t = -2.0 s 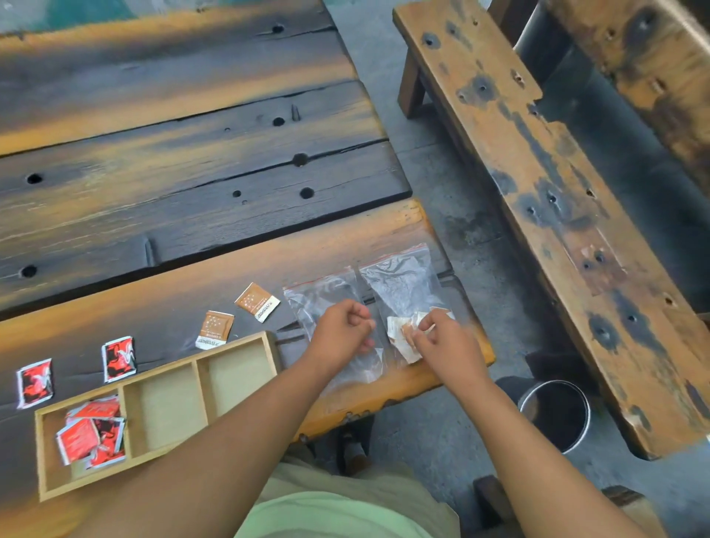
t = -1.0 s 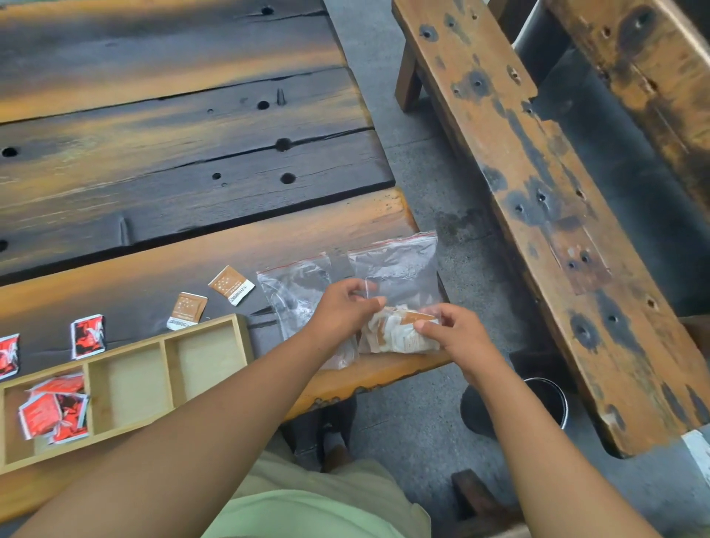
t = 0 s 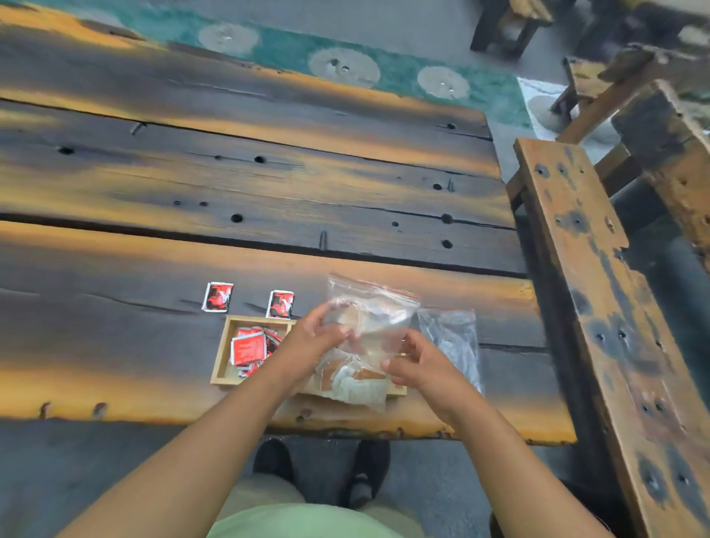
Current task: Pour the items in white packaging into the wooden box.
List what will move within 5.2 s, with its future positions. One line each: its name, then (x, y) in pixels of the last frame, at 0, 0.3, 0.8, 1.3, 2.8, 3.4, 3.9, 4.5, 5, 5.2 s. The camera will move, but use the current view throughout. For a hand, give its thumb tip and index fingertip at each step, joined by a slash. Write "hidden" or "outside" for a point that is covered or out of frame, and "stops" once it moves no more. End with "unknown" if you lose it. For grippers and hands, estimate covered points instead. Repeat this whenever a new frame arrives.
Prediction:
clear zip bag: (364, 338) (340, 352) (342, 359) (359, 366) (377, 345) (383, 349) (409, 334) (441, 295) (431, 284) (427, 274)
bunch of white and brown sachets: (353, 379) (320, 391) (317, 388) (351, 396) (369, 369) (374, 367) (410, 369) (413, 348) (411, 328) (409, 335)
left hand: (352, 327)/(353, 304) (334, 339)/(340, 314) (339, 354)/(349, 330) (349, 337)/(351, 343) (370, 320)/(360, 335) (349, 313)/(337, 328) (387, 345)/(375, 282) (466, 312)/(421, 196) (466, 262)/(449, 216) (440, 236)/(449, 201)
right hand: (379, 361)/(381, 339) (381, 311)/(376, 303) (391, 335)/(391, 346) (377, 344)/(386, 353) (404, 326)/(404, 339) (440, 326)/(445, 343) (437, 307)/(439, 322) (520, 278)/(535, 294) (473, 266)/(448, 269) (460, 277)/(409, 278)

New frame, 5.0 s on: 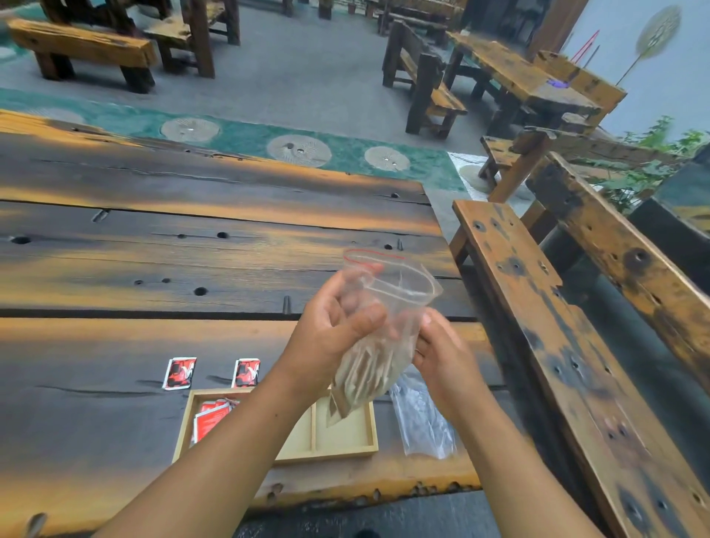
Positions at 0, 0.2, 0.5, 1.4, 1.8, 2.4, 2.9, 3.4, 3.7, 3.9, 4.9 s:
clear zip bag: (377, 333) (370, 324) (354, 367) (345, 429) (345, 439) (343, 442) (344, 442) (349, 440) (351, 437) (353, 437) (359, 441)
bunch of white and brown sachets: (364, 375) (361, 380) (350, 420) (348, 468) (346, 471) (338, 461) (338, 461) (339, 447) (342, 436) (343, 426) (350, 415)
left hand: (392, 310)/(383, 274) (370, 292)/(380, 263) (352, 307)/(368, 302) (332, 394)/(357, 416) (335, 407)/(364, 429) (329, 410)/(360, 432) (332, 412)/(362, 432) (330, 410)/(358, 422) (332, 408)/(358, 418) (334, 408)/(363, 417) (338, 413)/(367, 431)
right hand: (413, 313)/(393, 319) (399, 324)/(360, 330) (373, 394)/(348, 396) (350, 448)/(343, 459) (349, 454)/(340, 465) (353, 453)/(341, 462) (352, 456)/(343, 463) (359, 451)/(349, 460) (364, 449)/(352, 461) (367, 451)/(354, 462) (376, 455)/(366, 463)

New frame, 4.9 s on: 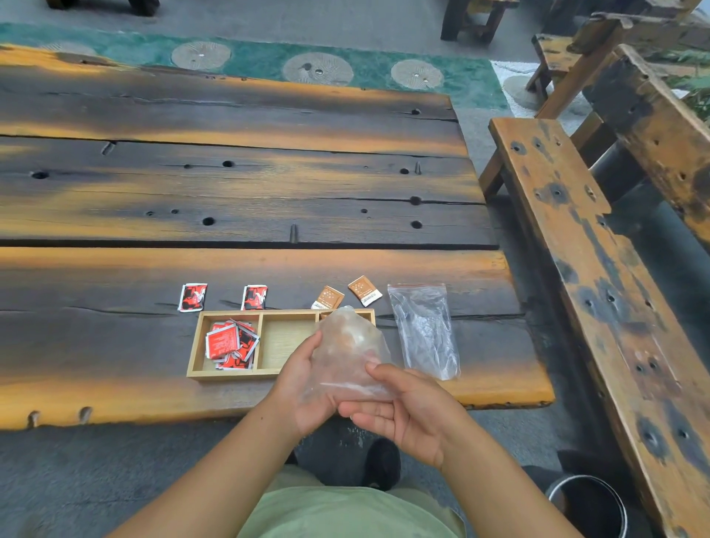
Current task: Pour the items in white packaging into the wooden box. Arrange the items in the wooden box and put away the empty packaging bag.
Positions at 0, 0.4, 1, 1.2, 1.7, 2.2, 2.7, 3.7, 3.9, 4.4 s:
clear zip bag: (349, 357) (362, 350) (428, 347) (433, 342) (432, 329) (431, 331) (438, 327) (440, 335) (448, 338) (453, 335)
left hand: (331, 332)/(362, 350) (349, 320)/(373, 330) (411, 298)/(408, 305) (412, 297)/(415, 297) (413, 293)/(407, 284) (415, 297)/(397, 283) (428, 339)/(429, 324) (442, 373)/(433, 321) (453, 370)/(440, 325) (422, 345)/(422, 328)
right hand: (359, 369)/(354, 377) (377, 381)/(371, 388) (444, 388)/(441, 392) (452, 383)/(451, 388) (444, 362)/(460, 374) (442, 364)/(457, 378) (457, 342)/(459, 339) (451, 364)/(443, 321) (461, 365)/(452, 324) (441, 341)/(435, 319)

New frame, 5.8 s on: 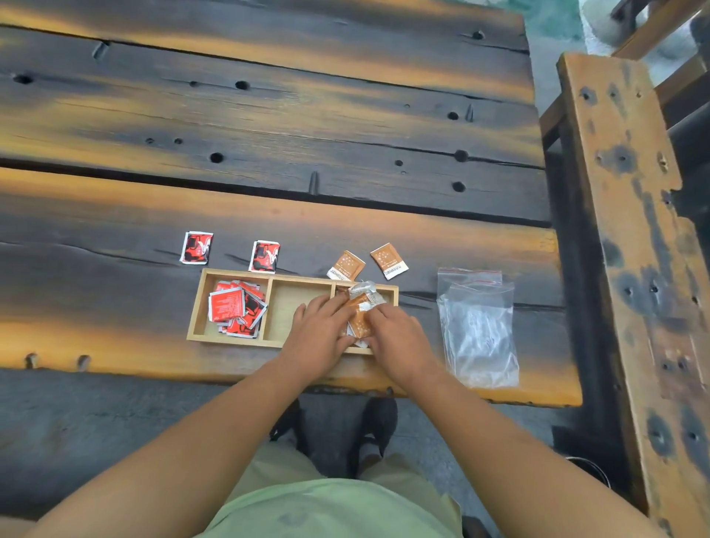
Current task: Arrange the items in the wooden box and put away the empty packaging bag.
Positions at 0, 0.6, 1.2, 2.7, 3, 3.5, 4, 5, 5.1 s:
left hand: (354, 335)/(356, 308) (348, 334)/(356, 308) (354, 337)/(354, 303) (240, 339)/(249, 308) (221, 325)/(229, 316) (226, 336)/(231, 309) (236, 318)/(238, 286) (179, 266)/(182, 261) (182, 261)/(178, 257)
right hand: (370, 337)/(366, 321) (373, 337)/(362, 307) (373, 333)/(360, 302) (255, 304)/(246, 283) (251, 318)/(247, 296) (250, 323)/(249, 302) (253, 327)/(253, 298) (211, 250)/(215, 236) (207, 248)/(213, 236)

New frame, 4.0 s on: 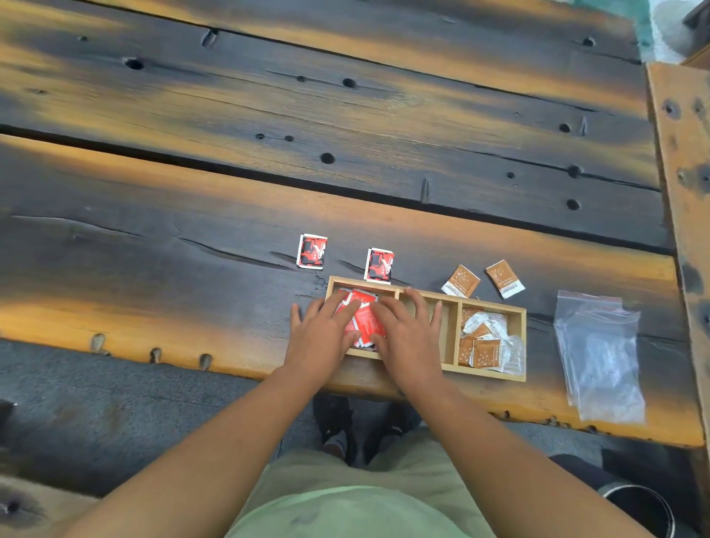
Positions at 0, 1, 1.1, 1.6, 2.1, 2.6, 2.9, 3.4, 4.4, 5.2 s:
red and black sachet: (312, 252) (312, 252) (312, 251) (315, 255) (325, 244) (356, 286) (358, 327) stops
left hand: (359, 329)/(359, 295) (303, 270)/(302, 265) (303, 265)/(298, 261) (311, 258)/(294, 245) (318, 247)/(304, 251) (350, 283)/(344, 276) (347, 308)/(344, 312) (355, 317)/(352, 303) (377, 269)/(357, 256) (369, 253)/(362, 254)
right hand: (374, 339)/(374, 309) (339, 258)/(339, 242) (330, 254)/(332, 241) (312, 247)/(317, 236) (330, 241)/(327, 239) (364, 282)/(374, 282) (367, 317)/(373, 315) (370, 317)/(377, 310) (387, 256)/(387, 246) (386, 254)/(386, 247)

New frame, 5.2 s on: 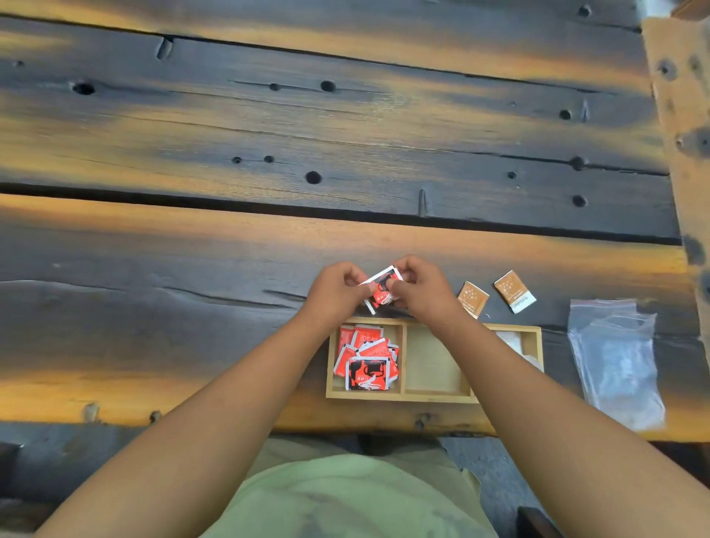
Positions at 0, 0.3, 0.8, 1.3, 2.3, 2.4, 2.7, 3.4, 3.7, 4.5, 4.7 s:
red and black sachet: (382, 289) (375, 321) (371, 344) (371, 342) (360, 342) stops
single brown and white sachet: (472, 298) (472, 298) (472, 298) (472, 298) (472, 298) (470, 301) (466, 303) (491, 302) (503, 317) (500, 380) (500, 379)
left hand: (372, 286)/(364, 287) (363, 311)/(357, 313) (362, 338)/(356, 326) (365, 340)/(352, 322) (450, 304)/(448, 302) (454, 303)/(450, 299) (463, 305)/(452, 294) (483, 296)/(480, 288) (498, 309)/(499, 301) (496, 373)/(498, 365) (495, 371)/(497, 362)
right hand: (390, 284)/(389, 278) (387, 318)/(399, 320) (385, 340)/(395, 343) (383, 334)/(395, 334) (491, 292)/(483, 289) (486, 287)/(476, 279) (472, 300)/(464, 285) (499, 297)/(503, 296) (514, 308)/(517, 311) (508, 369)/(512, 364) (508, 368)/(510, 358)

